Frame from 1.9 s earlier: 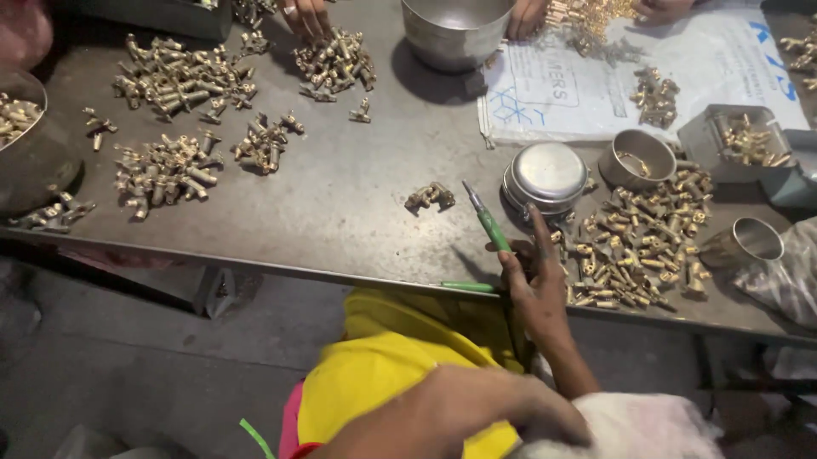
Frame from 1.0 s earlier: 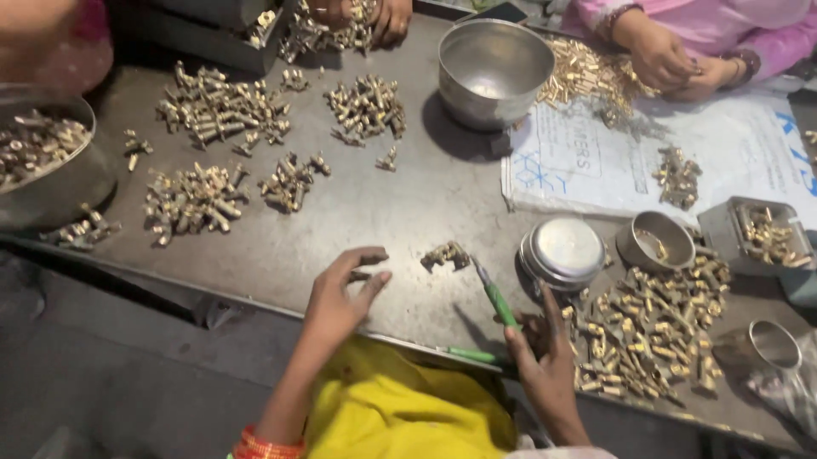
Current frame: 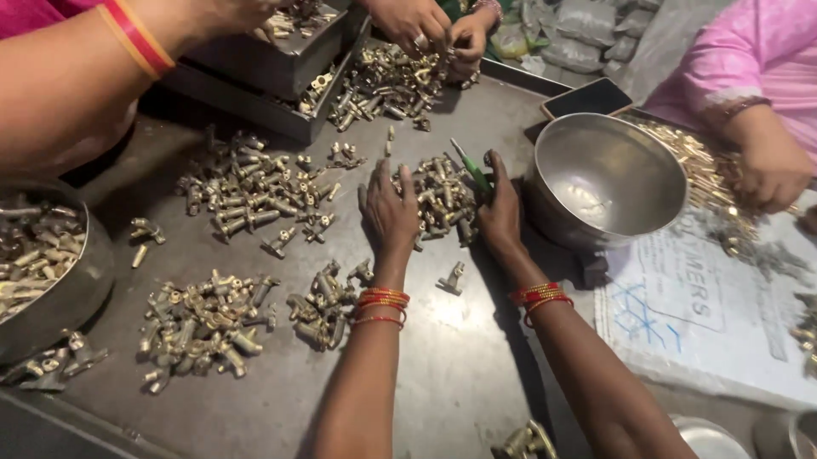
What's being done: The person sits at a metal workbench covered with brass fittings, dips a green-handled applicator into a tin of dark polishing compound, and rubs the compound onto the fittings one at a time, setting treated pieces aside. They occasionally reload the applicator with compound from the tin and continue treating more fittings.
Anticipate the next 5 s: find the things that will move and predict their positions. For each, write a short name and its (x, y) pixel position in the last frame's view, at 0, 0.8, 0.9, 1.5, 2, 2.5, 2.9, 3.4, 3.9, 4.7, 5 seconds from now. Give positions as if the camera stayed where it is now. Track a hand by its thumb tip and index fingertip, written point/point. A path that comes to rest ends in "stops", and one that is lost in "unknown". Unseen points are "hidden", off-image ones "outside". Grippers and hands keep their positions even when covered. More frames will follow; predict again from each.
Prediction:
green-handled applicator: (472, 171) (461, 172) (462, 172) (464, 223) (470, 267) (480, 306) (510, 296) (546, 392) (526, 458) outside outside
pile of brass fittings: (442, 198) (440, 208) (441, 208) (457, 271) (466, 337) (481, 399) (496, 414) outside stops
brass fitting: hidden hidden hidden hidden hidden hidden hidden hidden (470, 376) (454, 458) outside
left hand: (403, 170)/(381, 160) (407, 174)/(398, 179) (405, 176)/(398, 185) (419, 236)/(411, 223) (423, 289)/(414, 275) (423, 306)/(422, 305) (424, 311)/(423, 300) (480, 325)/(473, 313) (463, 382)/(460, 367) outside/(457, 413) outside
right hand: (491, 206)/(496, 151) (464, 188)/(470, 144) (462, 191)/(470, 144) (469, 246)/(477, 195) (486, 299)/(484, 246) (505, 342)/(501, 280) (525, 329)/(548, 274) (566, 443)/(606, 376) outside/(588, 436) outside outside

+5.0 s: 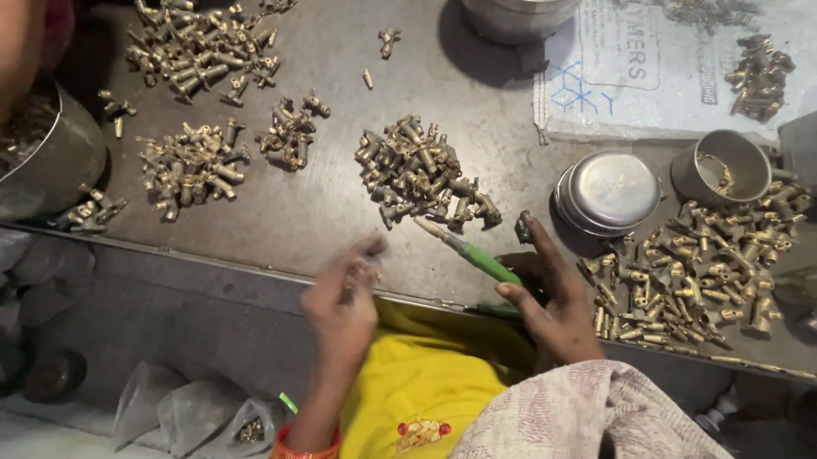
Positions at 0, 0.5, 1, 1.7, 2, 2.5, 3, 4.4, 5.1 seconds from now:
green-handled applicator: (480, 260) (459, 275) (464, 325) (465, 335) (461, 334) (451, 344) (447, 273) (464, 243) (481, 262)
brass fitting: (363, 270) (409, 259) (437, 257) hidden hidden hidden (406, 230) (409, 198) (384, 190)
left hand: (368, 267)/(369, 239) (437, 248)/(436, 231) (465, 250)/(467, 245) (471, 255)/(483, 251) (466, 251)/(483, 251) (475, 259)/(483, 259) (428, 214)/(425, 209) (409, 200)/(406, 165) (379, 191)/(372, 157)
right hand: (503, 289)/(532, 220) (482, 306)/(500, 237) (497, 278)/(499, 200) (463, 248)/(487, 165) (462, 255)/(496, 164) (476, 208)/(455, 171) (474, 297)/(480, 236) (502, 271)/(508, 206) (515, 284)/(515, 221)

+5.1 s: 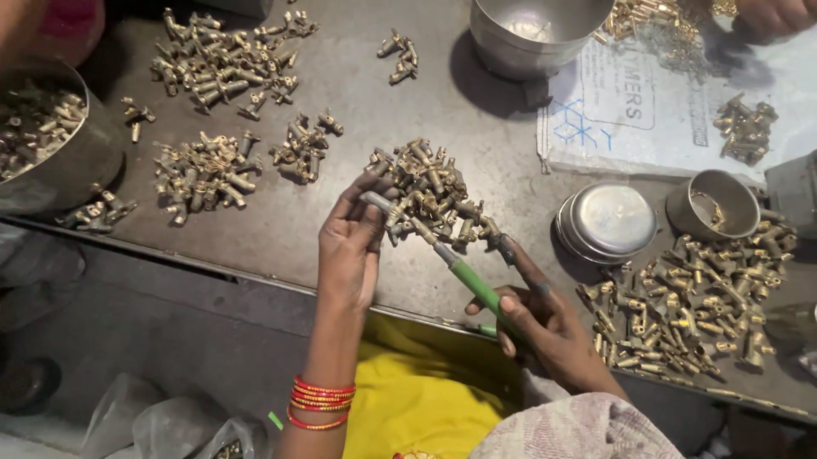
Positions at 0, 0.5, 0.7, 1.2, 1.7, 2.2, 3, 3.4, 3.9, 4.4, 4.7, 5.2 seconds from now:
green-handled applicator: (472, 280) (480, 276) (491, 305) (578, 250) (499, 274) (502, 275) (474, 285) (474, 288) (468, 289) (472, 297) (463, 295) (452, 347)
brass fitting: (383, 207) (425, 236) (437, 261) hidden hidden hidden hidden hidden hidden hidden hidden hidden
brass fitting: hidden hidden hidden hidden (440, 220) (444, 234) (417, 248) (425, 258) (412, 261) (366, 290) (397, 280) (430, 283)
left hand: (379, 206)/(373, 175) (422, 234)/(423, 212) (435, 259)/(441, 240) (434, 212)/(441, 208) (426, 213)/(427, 210) (461, 233)/(452, 223) (421, 248)/(417, 218) (423, 252)/(426, 230) (414, 253)/(412, 225) (368, 288)/(368, 255) (407, 277)/(409, 252) (456, 274)/(465, 268)
right hand: (505, 302)/(507, 243) (513, 311)/(517, 250) (514, 326)/(516, 259) (600, 281)/(642, 230) (522, 307)/(547, 244) (513, 300)/(529, 242) (500, 317)/(498, 256) (501, 319)/(511, 255) (491, 316)/(493, 263) (502, 320)/(509, 261) (484, 317)/(497, 254) (479, 318)/(502, 222)

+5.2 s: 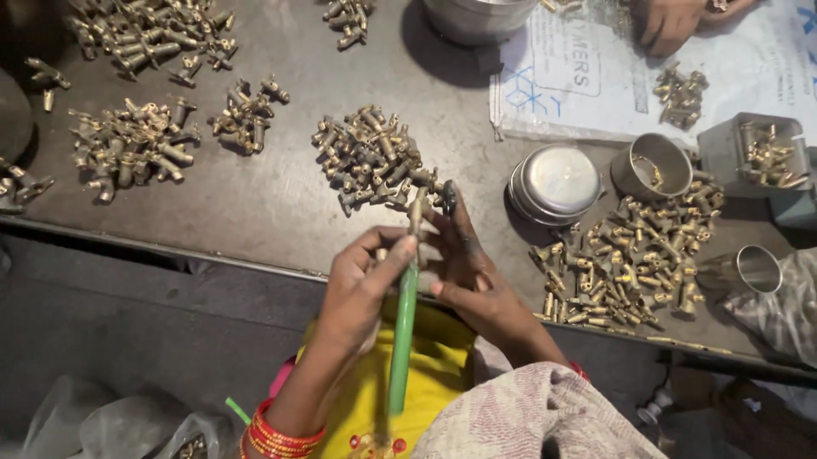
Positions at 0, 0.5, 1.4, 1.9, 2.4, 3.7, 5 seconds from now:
green-handled applicator: (406, 319) (417, 349) (402, 300) (400, 259) (399, 248) (428, 251) (524, 211)
brass fitting: (382, 256) (376, 253) (366, 247) (320, 211) (348, 208) (330, 183) hidden
left hand: (408, 245)/(418, 239) (434, 262)/(442, 265) (395, 231)/(397, 230) (291, 184)/(316, 184) (336, 180)/(346, 172) (319, 178)/(312, 145) (380, 162)/(373, 133)
right hand: (432, 288)/(453, 190) (412, 252)/(443, 188) (429, 274)/(439, 206) (423, 292)/(441, 221) (430, 283)/(452, 213) (461, 280)/(467, 211) (543, 243)/(576, 195)

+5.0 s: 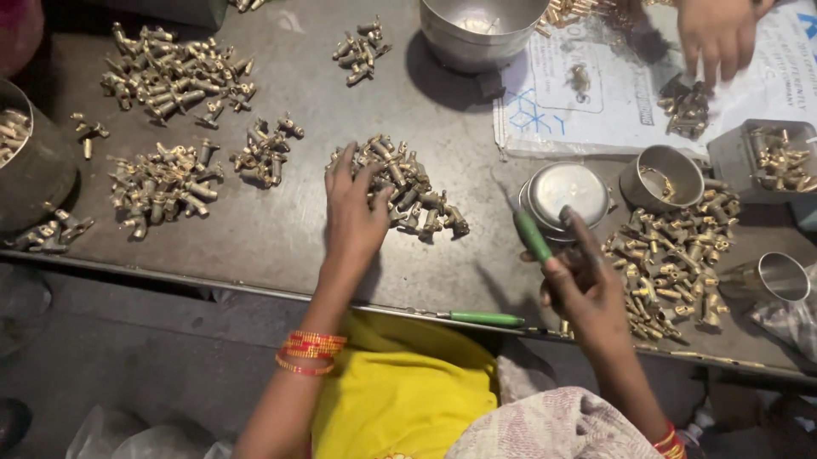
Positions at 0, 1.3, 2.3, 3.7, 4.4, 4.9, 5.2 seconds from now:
green-handled applicator: (530, 232) (465, 270) (440, 289) (433, 361) (424, 381) (416, 387) (404, 391)
brass fitting: hidden (408, 241) (389, 251) (402, 294) hidden hidden hidden
left hand: (389, 192)/(381, 167) (382, 259)/(420, 205) (381, 248)/(387, 225) (431, 281)/(433, 275) (429, 292)/(439, 287) (428, 292)/(442, 289) (432, 298)/(438, 298)
right hand: (551, 263)/(580, 214) (488, 296)/(495, 230) (464, 310)/(474, 251) (455, 307)/(454, 228) (418, 277)/(428, 206) (426, 283)/(429, 219) (443, 258)/(398, 233)

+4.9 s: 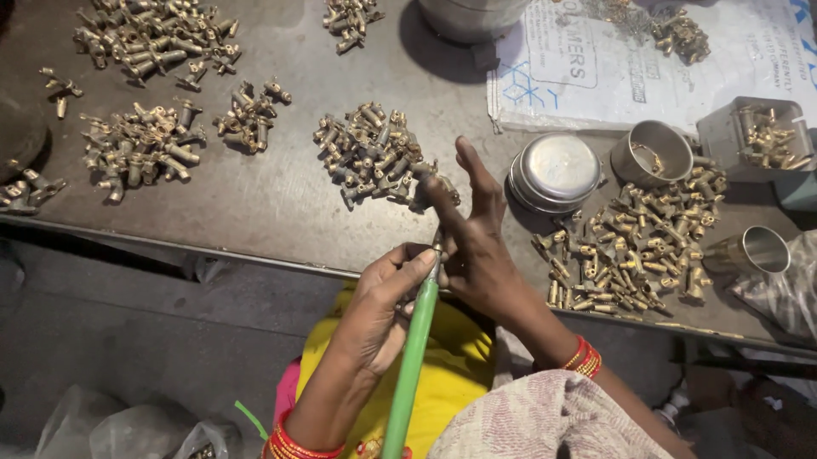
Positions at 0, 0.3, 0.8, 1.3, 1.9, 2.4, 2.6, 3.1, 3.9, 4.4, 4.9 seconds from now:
green-handled applicator: (414, 351) (401, 356) (406, 281) (410, 282) (427, 264) (427, 267) (436, 274) (438, 258) (505, 247) (462, 257) (445, 267)
brass fitting: hidden hidden (363, 239) (332, 214) (371, 208) (367, 210) (301, 173) (384, 214) hidden hidden hidden
brass fitting: hidden hidden hidden hidden hidden hidden hidden hidden hidden (413, 198) (394, 224)
left hand: (427, 256)/(440, 254) (431, 262)/(436, 264) (386, 222)/(380, 217) (294, 185)/(319, 176) (356, 200)/(363, 170) (365, 211)/(358, 177) (303, 179)/(280, 145) (383, 216)/(381, 188) (416, 190)/(413, 180) (414, 214)/(411, 203) (394, 221)/(393, 187)
right hand: (424, 250)/(431, 178) (441, 224)/(397, 196) (428, 296)/(428, 235) (438, 309)/(447, 237) (455, 279)/(457, 217) (464, 281)/(438, 275) (468, 282)/(439, 266) (463, 288)/(472, 225) (529, 277)/(552, 218) (493, 276)/(498, 225) (475, 289)/(485, 229)

